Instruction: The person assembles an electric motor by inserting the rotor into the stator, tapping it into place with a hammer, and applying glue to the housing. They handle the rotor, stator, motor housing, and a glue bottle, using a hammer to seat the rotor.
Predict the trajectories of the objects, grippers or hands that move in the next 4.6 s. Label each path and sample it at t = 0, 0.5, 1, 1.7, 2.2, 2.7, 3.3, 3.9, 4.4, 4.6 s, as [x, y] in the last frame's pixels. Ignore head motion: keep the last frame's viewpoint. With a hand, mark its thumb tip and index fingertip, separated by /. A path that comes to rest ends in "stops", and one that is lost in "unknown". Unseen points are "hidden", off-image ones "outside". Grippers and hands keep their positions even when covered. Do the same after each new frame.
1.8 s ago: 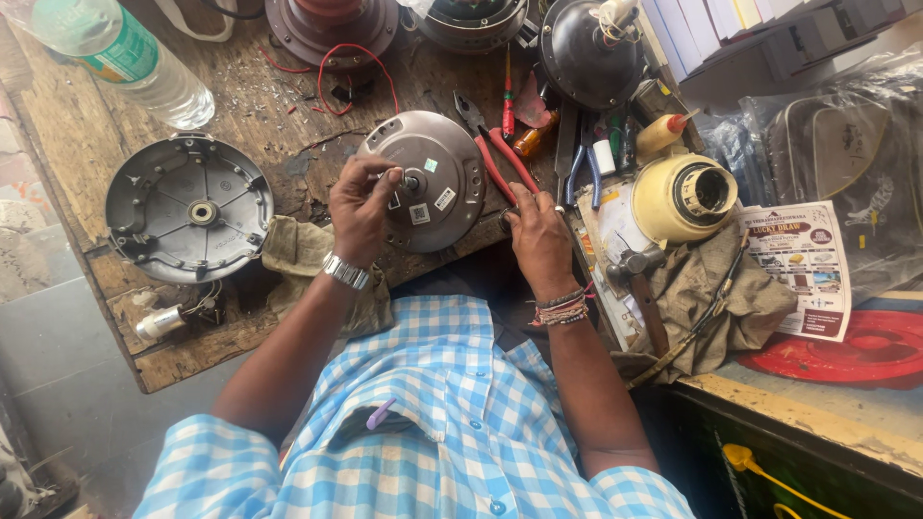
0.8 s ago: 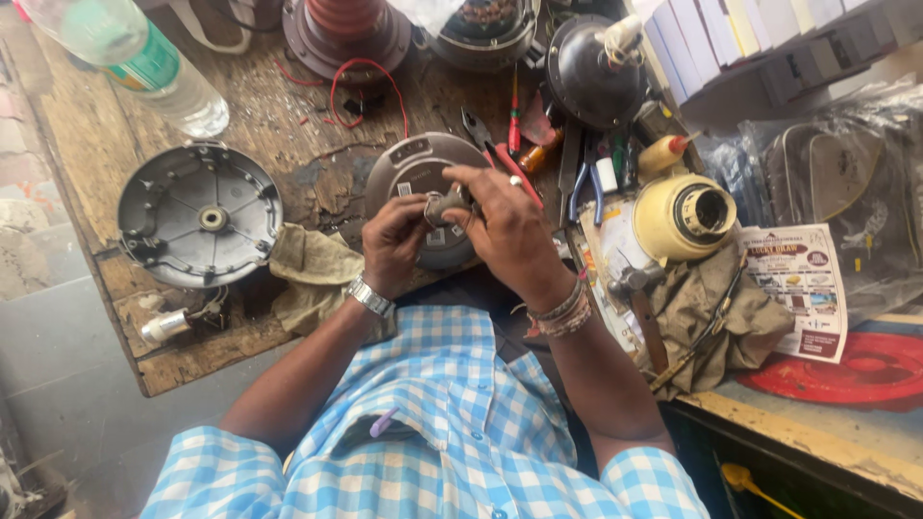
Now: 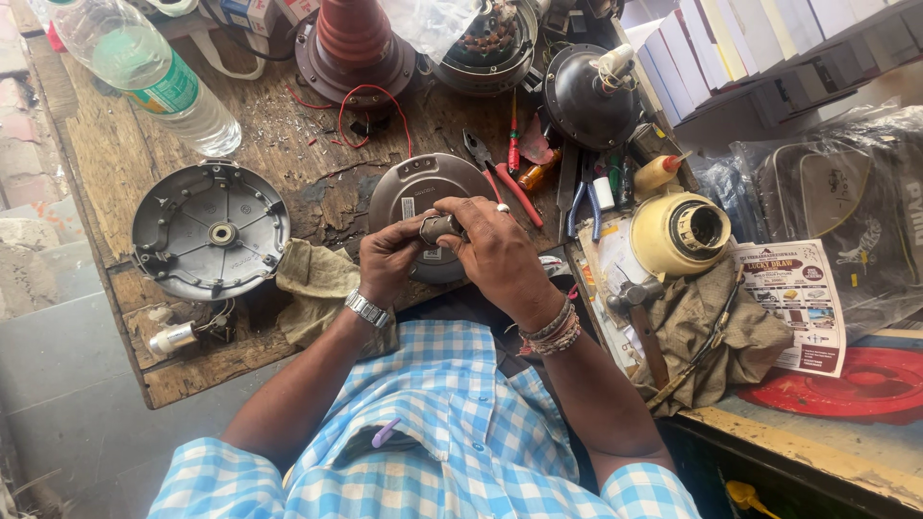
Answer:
round grey-brown motor housing with copper stator: [433, 216] [430, 217] [431, 213] [442, 210] [446, 200] [438, 203] stops
short steel pipe: [440, 228] [439, 221] [448, 211] [459, 198] [464, 168] [428, 160] [447, 180] stops
ball-peen hammer with wooden handle: [642, 323] [642, 323] [642, 323] [642, 323] [642, 323] [640, 324] [642, 321] [531, 200] [509, 186] [577, 150]
left hand: [427, 238]/[429, 220] [424, 237]/[426, 225] [422, 243]/[425, 228] [467, 219]/[468, 183] [478, 197]/[469, 143] [450, 176]/[448, 166] [466, 194]/[466, 174] [467, 191]/[463, 169] [468, 199]/[469, 177] [466, 197]/[459, 179]
right hand: [435, 241]/[438, 201] [442, 224]/[445, 188] [434, 239]/[419, 212] [529, 242]/[544, 213] [559, 244]/[571, 224] [628, 344]/[650, 326] [626, 328]/[646, 303] [531, 246]/[536, 217] [513, 225]/[530, 182] [577, 228]/[599, 175]

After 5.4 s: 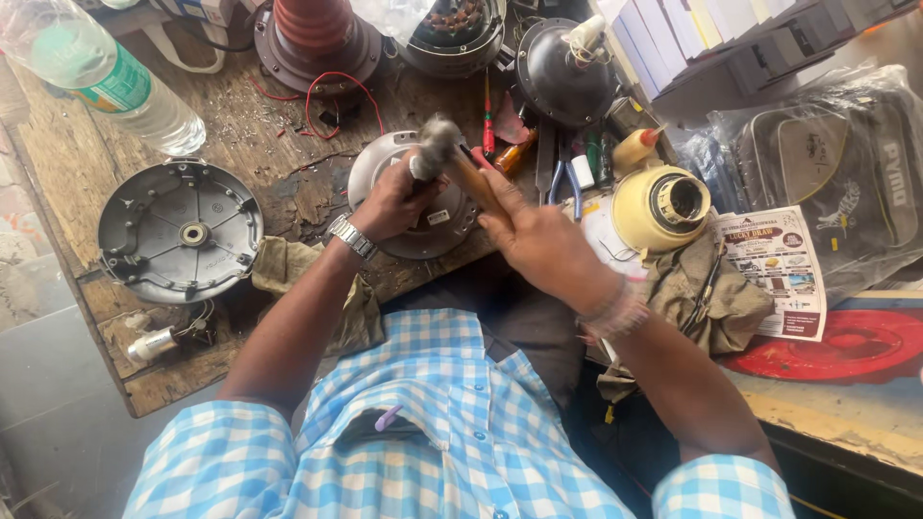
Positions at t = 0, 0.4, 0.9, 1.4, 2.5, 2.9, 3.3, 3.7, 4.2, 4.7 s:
round grey-brown motor housing with copper stator: [412, 193] [413, 194] [413, 195] [306, 151] [409, 186] [412, 196] stops
short steel pipe: [421, 172] [418, 173] [398, 163] [198, 131] [389, 153] [405, 168] [395, 185] stops
ball-peen hammer with wooden handle: [467, 176] [468, 179] [546, 179] [509, 263] [494, 175] [525, 209] [557, 232] [608, 280] [618, 286] [618, 286]
red-handled pliers: [497, 165] [497, 165] [497, 165] [497, 165] [497, 165] [497, 165] [497, 165] [497, 165] [511, 186] [504, 154]
left hand: [440, 183]/[437, 168] [437, 189]/[424, 145] [424, 182]/[396, 125] [258, 129]/[243, 93] [417, 170]/[378, 109] [423, 181]/[393, 118] [418, 190]/[406, 146] stops
right hand: [493, 209]/[502, 142] [483, 223]/[490, 162] [537, 224]/[549, 183] [510, 285]/[508, 264] [489, 192]/[498, 167] [524, 236]/[540, 210] [547, 262]/[571, 234] [620, 316]/[621, 286] [486, 229]/[508, 186] [489, 177]/[505, 186]

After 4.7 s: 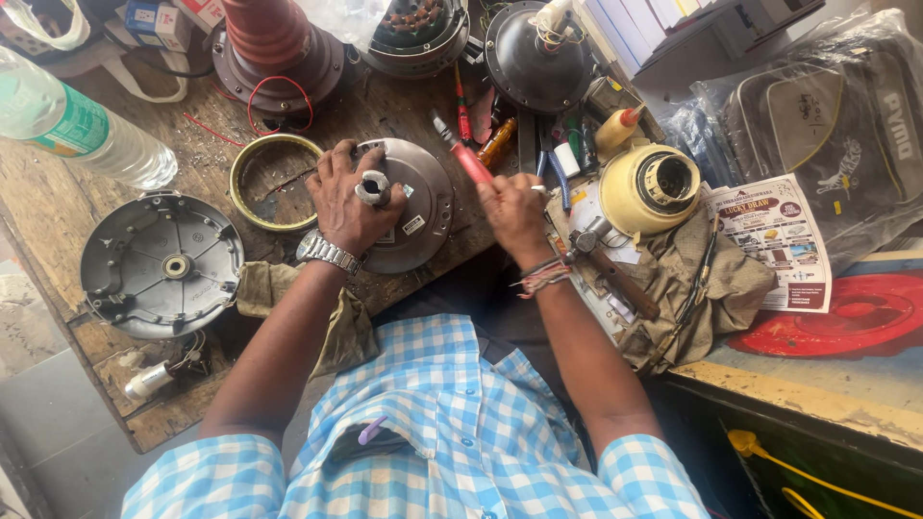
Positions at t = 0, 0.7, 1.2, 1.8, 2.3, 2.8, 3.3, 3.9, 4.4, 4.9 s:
round grey-brown motor housing with copper stator: [389, 205] [392, 196] [387, 170] stops
short steel pipe: [374, 187] [379, 160] [383, 132] [395, 135] [398, 142] [385, 154] [383, 155] [388, 143] stops
ball-peen hammer with wooden handle: [611, 271] [604, 262] [596, 258] [452, 127] [433, 108] [415, 157] [420, 144] [636, 30] [582, 38] [634, 23]
red-handled pliers: [466, 156] [513, 146] stops
left hand: [399, 193]/[380, 150] [403, 180]/[386, 129] [419, 137]/[400, 116] [423, 144]/[413, 121] [427, 149]/[411, 119] [421, 159]/[406, 102] [405, 171]/[380, 112] [405, 162]/[396, 145] stops
right hand: [468, 174]/[487, 181] [610, 290]/[623, 259] [604, 280]/[613, 256] [491, 196]/[506, 128] [487, 178]/[497, 109] [443, 202]/[442, 138] [450, 191]/[448, 126] [577, 138]/[638, 64] [534, 139]/[569, 53] [556, 141]/[582, 106]

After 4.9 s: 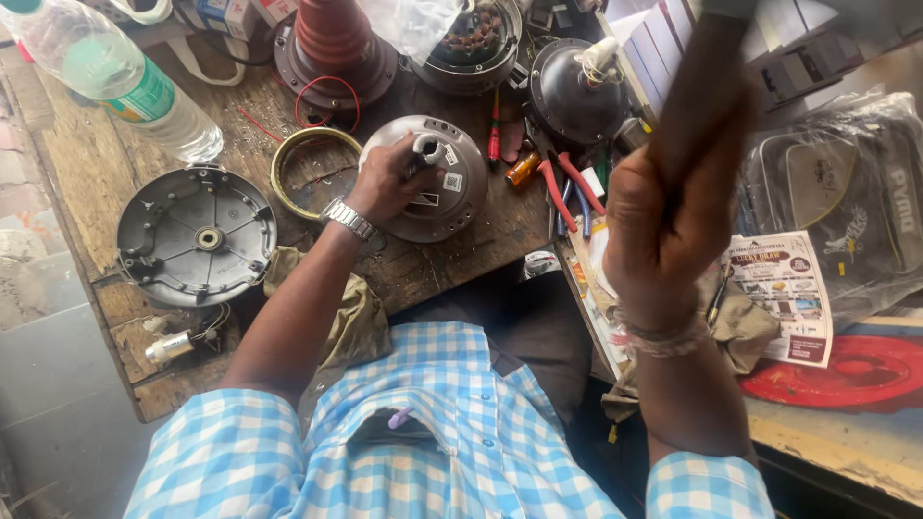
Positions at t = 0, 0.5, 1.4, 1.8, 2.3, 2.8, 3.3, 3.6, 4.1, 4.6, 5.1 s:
ball-peen hammer with wooden handle: [707, 79] [462, 162] [496, 152] [473, 161] [474, 164] [464, 162] [632, 108] [466, 176] [492, 148] [474, 165] [467, 150]
right hand: [607, 173]/[636, 145] [477, 205]/[483, 146] [502, 186]/[513, 118] [486, 197]/[493, 149] [480, 204]/[491, 157] [480, 199]/[487, 168] [578, 198]/[605, 139] [480, 221]/[485, 177] [515, 202]/[518, 170] [492, 199]/[498, 178] [475, 180]/[479, 159]

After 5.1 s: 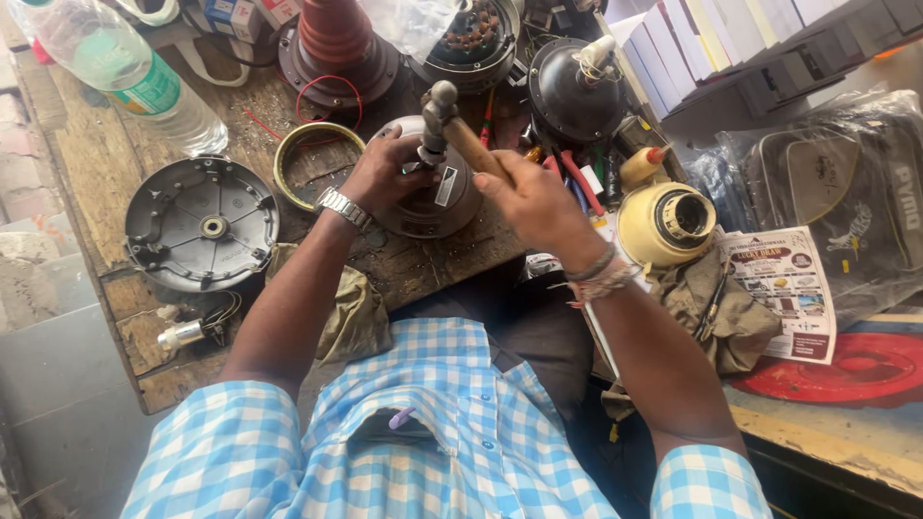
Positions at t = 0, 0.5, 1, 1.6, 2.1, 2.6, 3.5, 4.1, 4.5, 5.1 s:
round grey-brown motor housing with copper stator: [424, 177] [425, 178] [423, 177] [420, 177] [424, 180] [424, 180] [430, 177] [445, 197] [450, 198] [300, 129]
short steel pipe: [430, 154] [428, 158] [428, 155] [411, 155] [438, 128] [400, 284] [381, 277] stops
ball-peen hammer with wooden handle: [467, 144] [476, 174] [487, 173] [474, 205] [524, 264] [539, 241] [552, 251] stops
yellow metal rotor ring: [320, 167] [320, 167] [320, 167] [320, 167] [320, 167] [320, 167] [320, 167] [320, 167] [320, 167] [355, 174]
left hand: [438, 179]/[439, 151] [440, 183]/[435, 149] [439, 179]/[442, 145] [431, 170]/[429, 142] [452, 151]/[452, 120] [396, 291]/[391, 280] [445, 168]/[396, 98] [431, 166]/[471, 167] [428, 171]/[474, 187] [247, 111]/[320, 102]
right hand: [475, 174]/[480, 155] [478, 197]/[494, 164] [497, 198]/[500, 169] [490, 236]/[512, 236] [530, 288]/[542, 263] [528, 279]/[535, 258] [491, 313]/[496, 292] [450, 256]/[463, 194] [470, 213]/[476, 171] [390, 199]/[368, 175]

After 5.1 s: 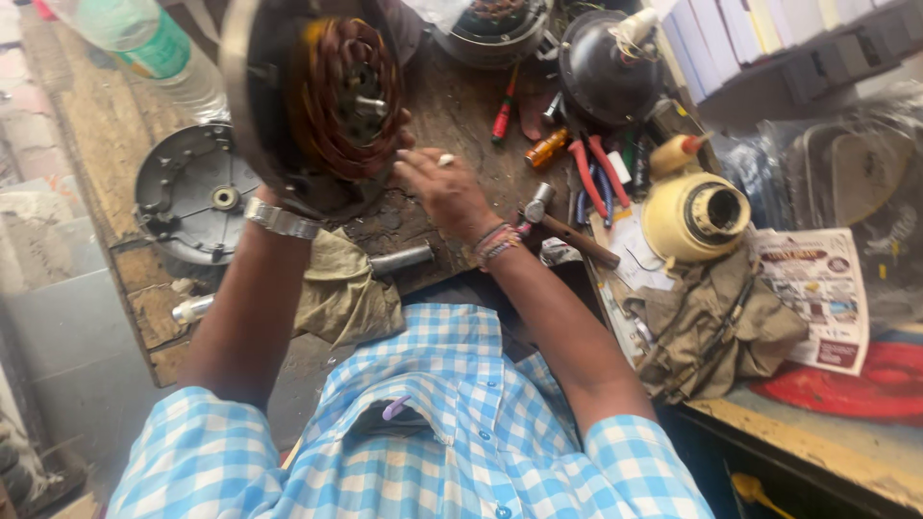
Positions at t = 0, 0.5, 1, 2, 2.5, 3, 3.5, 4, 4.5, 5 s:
round grey-brown motor housing with copper stator: [317, 98] [250, 129] [456, 175] [461, 189] [471, 201] [478, 201] [476, 197] [449, 187] [435, 178] [432, 170]
yellow metal rotor ring: [372, 149] [399, 154] [555, 137] [472, 187] [486, 209] [500, 211] [495, 206] [453, 190] [441, 184] [432, 168]
left hand: [261, 76]/[338, 69] [225, 105]/[310, 99] [446, 151]/[501, 163] [452, 163]/[495, 167] [461, 168]/[497, 154] [467, 169]/[507, 163] [458, 159]/[498, 142] [431, 155]/[483, 146] [408, 149]/[458, 137] [428, 145]/[492, 153]
right hand: [408, 177]/[385, 150] [410, 183]/[405, 176] [553, 221]/[559, 200] [495, 252]/[481, 239] [449, 285]/[523, 140] [451, 278]/[513, 152] [442, 282]/[511, 144] [490, 244]/[533, 181] [448, 251]/[477, 178] [381, 346]/[382, 312]

